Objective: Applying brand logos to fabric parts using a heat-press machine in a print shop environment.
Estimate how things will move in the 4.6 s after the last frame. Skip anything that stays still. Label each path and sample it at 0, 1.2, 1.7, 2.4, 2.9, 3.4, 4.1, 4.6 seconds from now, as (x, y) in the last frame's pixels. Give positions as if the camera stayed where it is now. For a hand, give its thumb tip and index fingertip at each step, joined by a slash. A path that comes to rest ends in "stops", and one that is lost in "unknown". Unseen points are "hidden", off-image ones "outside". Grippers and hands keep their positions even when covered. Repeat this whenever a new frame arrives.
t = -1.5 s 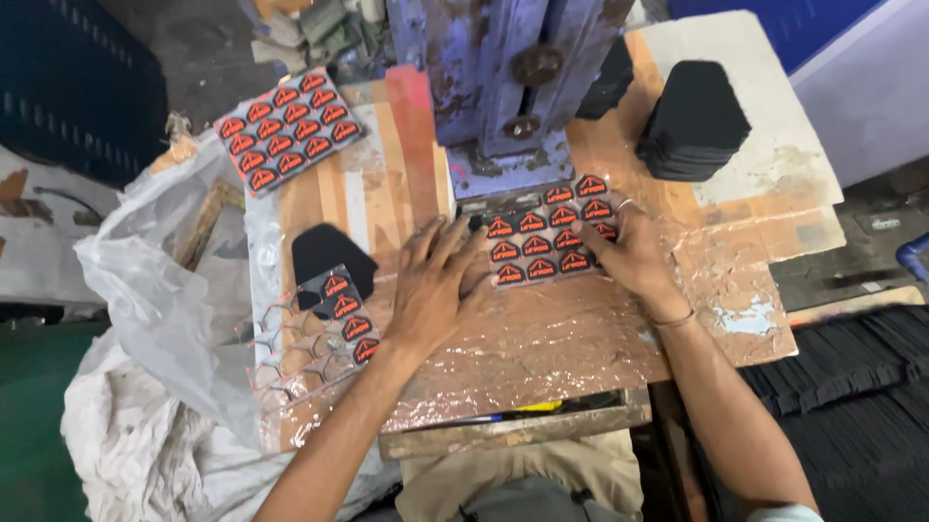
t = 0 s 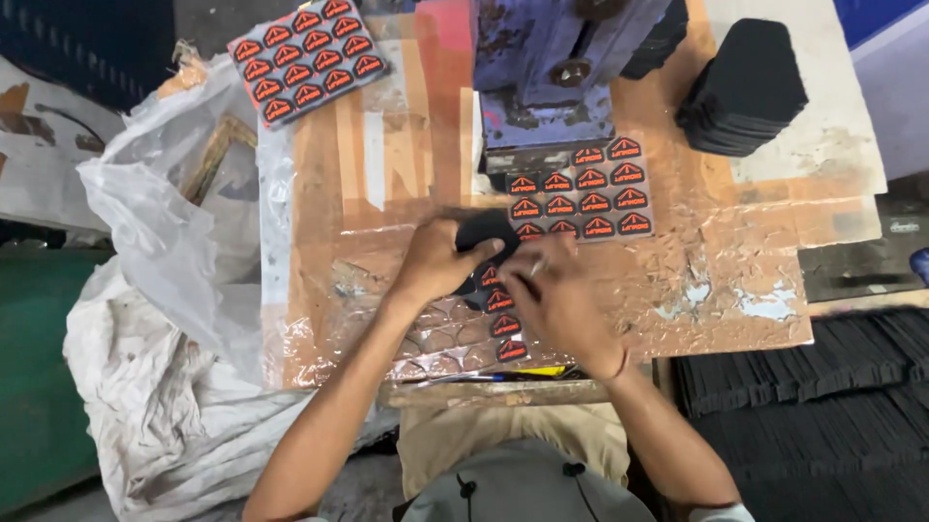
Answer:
clear sheet full of orange logos: (578, 191) (569, 199) (535, 211) (374, 256) (352, 257) stops
clear logo sheet, mostly empty: (462, 331) (697, 274) (728, 273) (728, 273) (728, 273) (728, 273) (441, 221) (483, 172)
black fabric piece: (501, 183) (484, 176) (457, 155) (280, 208) (301, 201) stops
black fabric piece: (755, 70) (755, 70) (757, 70) (533, 204) (531, 174) (533, 175) (522, 176) (522, 176)
left hand: (502, 251)/(499, 239) (500, 191)/(456, 123) (489, 193)/(465, 130) (381, 214)/(325, 154) (512, 233)/(506, 178) (510, 234)/(503, 182) (498, 243)/(501, 188) (505, 234)/(497, 175)
right hand: (504, 283)/(506, 273) (767, 235)/(782, 220) (758, 135)/(776, 94) (537, 305)/(557, 236) (547, 228)/(554, 171) (646, 268)/(684, 222) (504, 234)/(490, 207) (546, 199)/(548, 172)

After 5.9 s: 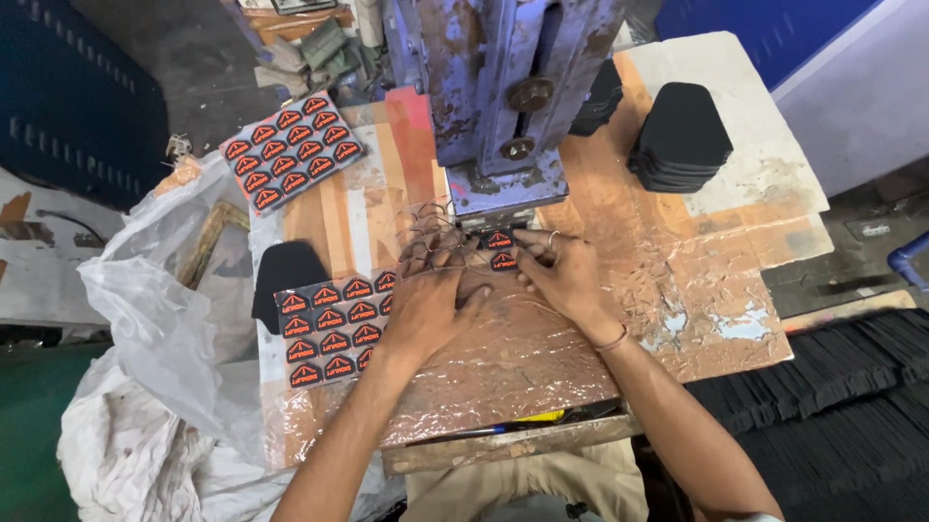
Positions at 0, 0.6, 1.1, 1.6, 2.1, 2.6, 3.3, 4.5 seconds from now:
clear sheet full of orange logos: (338, 328) (307, 343) (515, 341) (600, 356) (633, 297) (671, 293) stops
clear logo sheet, mostly empty: (457, 235) (451, 241) (451, 241) (451, 241) (451, 241) (465, 254) (380, 317) (327, 309)
black fabric piece: (289, 280) (227, 313) (454, 297) (460, 304) hidden hidden hidden hidden
black fabric piece: (491, 238) (491, 238) (491, 238) (491, 238) (491, 238) (502, 226) (387, 261) (351, 258)
black fabric piece: (687, 125) (687, 125) (687, 125) (687, 125) (687, 125) (687, 125) (660, 175) (494, 232)
left hand: (487, 290)/(470, 236) (259, 343)/(241, 324) (463, 286)/(467, 296) (469, 300)/(467, 284) (279, 286)/(210, 245) (499, 233)/(489, 190) (387, 307)/(372, 245) (487, 287)/(473, 240)
right hand: (517, 252)/(517, 230) (567, 337)/(564, 311) (522, 308)/(521, 292) (637, 312)/(636, 307) (676, 264)/(687, 248) (720, 225)/(758, 179) (669, 262)/(667, 244) (520, 273)/(518, 238)

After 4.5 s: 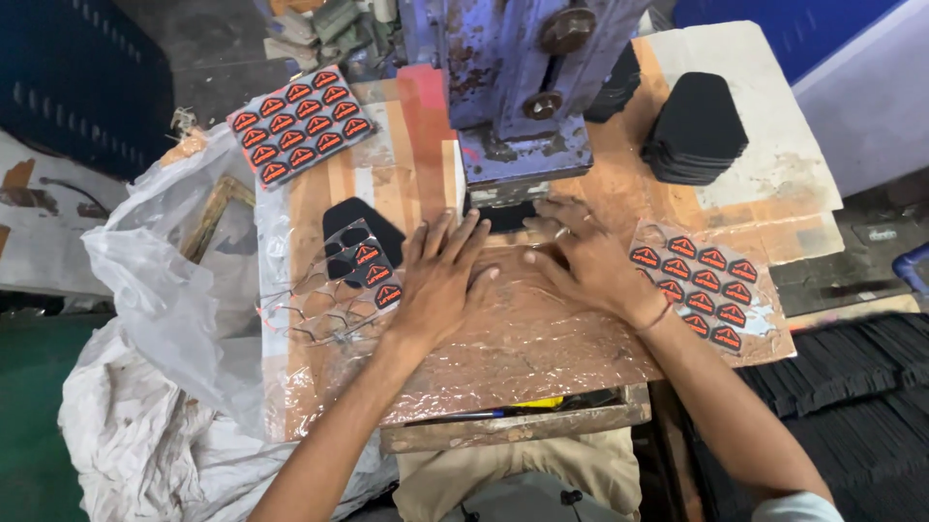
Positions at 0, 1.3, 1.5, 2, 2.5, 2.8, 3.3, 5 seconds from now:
clear sheet full of orange logos: (694, 284) (552, 214) (553, 214) (553, 211) (551, 209) (551, 209) (551, 209) (442, 277)
clear logo sheet, mostly empty: (334, 290) (334, 290) (334, 290) (334, 290) (377, 321) (437, 350) (528, 399) (678, 287)
black fabric piece: (360, 241) (360, 241) (360, 241) (360, 241) (393, 278) (458, 288) (459, 295) hidden
black fabric piece: (505, 216) (485, 218) (485, 218) (485, 218) (485, 218) (485, 218) (485, 218) (376, 255)
black fabric piece: (701, 116) (701, 116) (701, 116) (701, 116) (701, 116) (701, 116) (701, 116) (677, 127)
left hand: (495, 272)/(483, 224) (498, 274)/(482, 221) (499, 268)/(484, 219) (493, 262)/(487, 220) (384, 296)/(372, 281) (448, 282)/(432, 271) (455, 270)/(436, 263) (396, 294)/(391, 263)
right hand: (530, 259)/(530, 224) (585, 215)/(602, 178) (585, 211)/(600, 179) (585, 210)/(598, 182) (599, 297)/(597, 277) (475, 314)/(469, 281) (580, 390)/(574, 381) (696, 171)/(709, 144)

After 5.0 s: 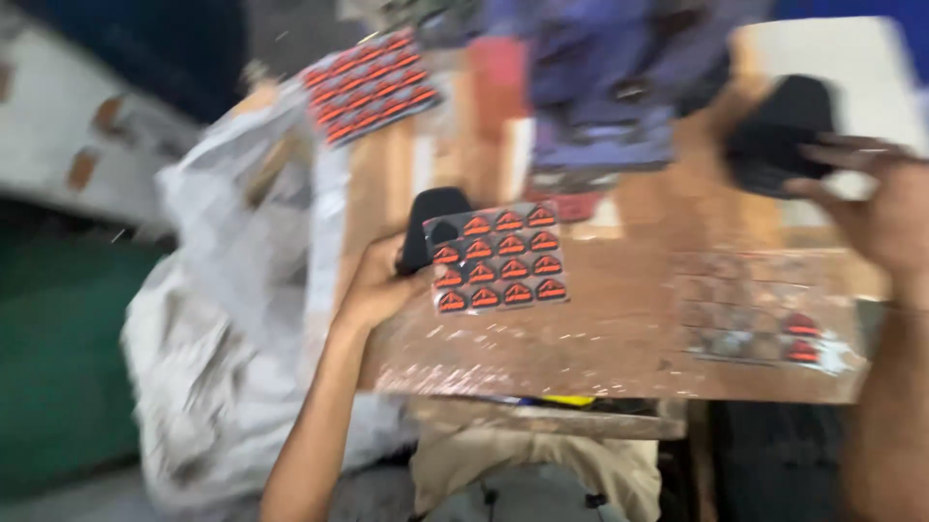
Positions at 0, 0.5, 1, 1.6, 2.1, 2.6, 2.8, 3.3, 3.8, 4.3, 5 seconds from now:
clear sheet full of orange logos: (496, 260) (484, 269) (413, 268) (407, 260) stops
clear logo sheet, mostly empty: (755, 307) (755, 307) (755, 307) (755, 307) (755, 307) (794, 338) (600, 267) (521, 182) (517, 189) (513, 180) (497, 177)
black fabric piece: (434, 228) (428, 233) (365, 225) (366, 217) stops
black fabric piece: (784, 133) (595, 287) (570, 215) (569, 206) (567, 202) (569, 203) (571, 202) (557, 206) stops
left hand: (448, 269)/(447, 238) (429, 268)/(430, 261) (466, 242)/(434, 185) (552, 260)/(545, 207) (557, 261)/(550, 207) (553, 264)/(549, 209) (551, 264)/(547, 215) (553, 268)/(547, 211) (540, 261)/(536, 206) (541, 259)/(536, 206) (394, 229)/(360, 185)
right hand: (796, 186)/(819, 157) (645, 353)/(653, 310) (560, 296)/(586, 229) (581, 252)/(598, 211) (581, 251)/(595, 211) (856, 376)/(856, 366) (659, 302)/(649, 267) (587, 208)/(590, 191) (583, 220)/(589, 206) (584, 223)/(585, 206) (678, 355)/(667, 334)

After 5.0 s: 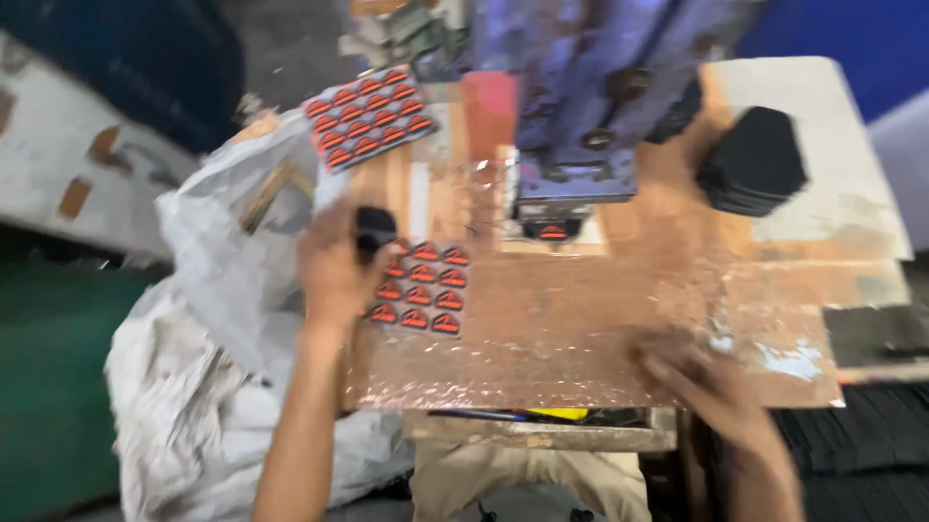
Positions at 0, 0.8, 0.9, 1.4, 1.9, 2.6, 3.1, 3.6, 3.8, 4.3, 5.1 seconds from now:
clear sheet full of orange logos: (409, 286) (460, 302) (458, 296) (462, 299) (457, 309) (551, 352) (546, 371) (710, 311) (703, 311) (770, 316) (776, 322)
clear logo sheet, mostly empty: (493, 200) (493, 200) (493, 200) (493, 200) (493, 200) (493, 200) (493, 200) (493, 200) (493, 200) (504, 191) (354, 254)
black fabric piece: (372, 235) (405, 271) (405, 266) (409, 265) (400, 278) (491, 318) (485, 308) (294, 251) hidden hidden hidden
black fabric piece: (549, 228) (549, 228) (549, 228) (549, 228) (549, 228) (549, 228) (549, 228) (549, 228) (549, 228) (560, 224) (388, 242)
black fabric piece: (759, 152) (759, 152) (759, 152) (759, 152) (759, 152) (759, 152) (759, 152) (759, 152) (759, 152) (759, 152) (677, 229)
left hand: (399, 251)/(366, 209) (393, 279)/(396, 266) (392, 280)/(397, 266) (390, 273)/(399, 266) (418, 307)/(398, 261) (513, 346)/(485, 281) (491, 346)/(442, 239) (290, 268)/(229, 253) (435, 274)/(400, 232) (536, 249)/(552, 222) (375, 314)/(386, 289)
right hand: (671, 372)/(660, 352) (683, 404)/(696, 409) (682, 404)/(696, 411) (681, 406)/(695, 418) (726, 407)/(721, 398) (584, 343)/(577, 324) (611, 362)/(606, 351) (759, 306)/(777, 293) (754, 304)/(774, 292) (814, 305)/(865, 279) (695, 317)/(696, 300)

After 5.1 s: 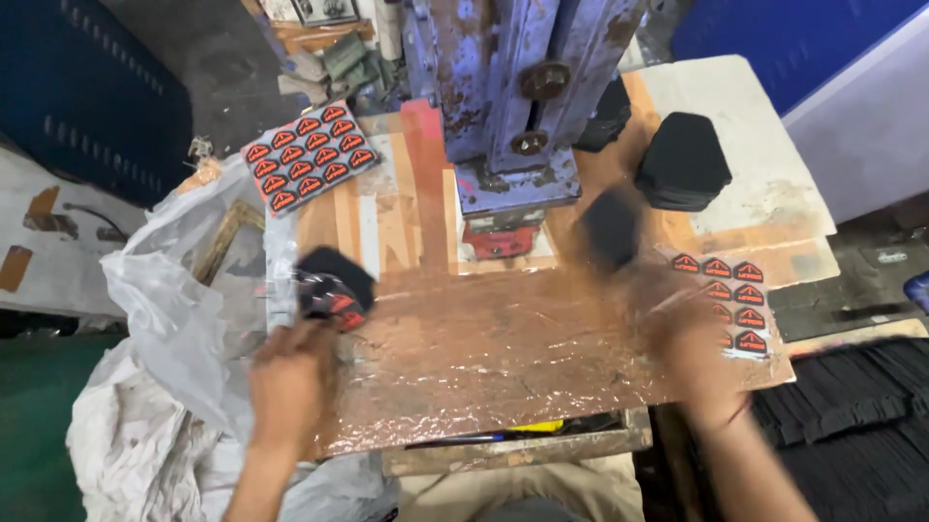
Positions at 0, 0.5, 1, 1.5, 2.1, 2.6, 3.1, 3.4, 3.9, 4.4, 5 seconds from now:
clear sheet full of orange logos: (711, 304) (711, 304) (711, 304) (745, 316) (542, 249) (551, 226) stops
clear logo sheet, mostly empty: (302, 302) (291, 324) (291, 324) (291, 324) (291, 324) (291, 324) (291, 324) (291, 324) (412, 366) (442, 435) (630, 307)
black fabric piece: (335, 284) (320, 291) (320, 291) (320, 291) (320, 291) (320, 291) (320, 291) (320, 291) (450, 339) (464, 333) (319, 298)
black fabric piece: (610, 229) (503, 241) (506, 245) (504, 244) (489, 244) stops
left hand: (332, 359)/(340, 331) (494, 282)/(476, 233) (495, 295)/(480, 246) (493, 294)/(477, 250) (484, 295)/(475, 248) (491, 287)/(485, 244) (491, 290)/(486, 247) (460, 284)/(454, 239) (444, 338)/(428, 329) (464, 310)/(432, 298) (364, 337)/(374, 320)
right hand: (641, 309)/(639, 292) (529, 296)/(530, 242) (530, 280)/(532, 244) (762, 330)/(801, 329) (590, 251)/(583, 222) (588, 221)/(588, 206) (588, 223)/(588, 209) (597, 241)/(593, 231) (528, 344)/(519, 318) (498, 448)/(493, 435) (678, 279)/(685, 254)

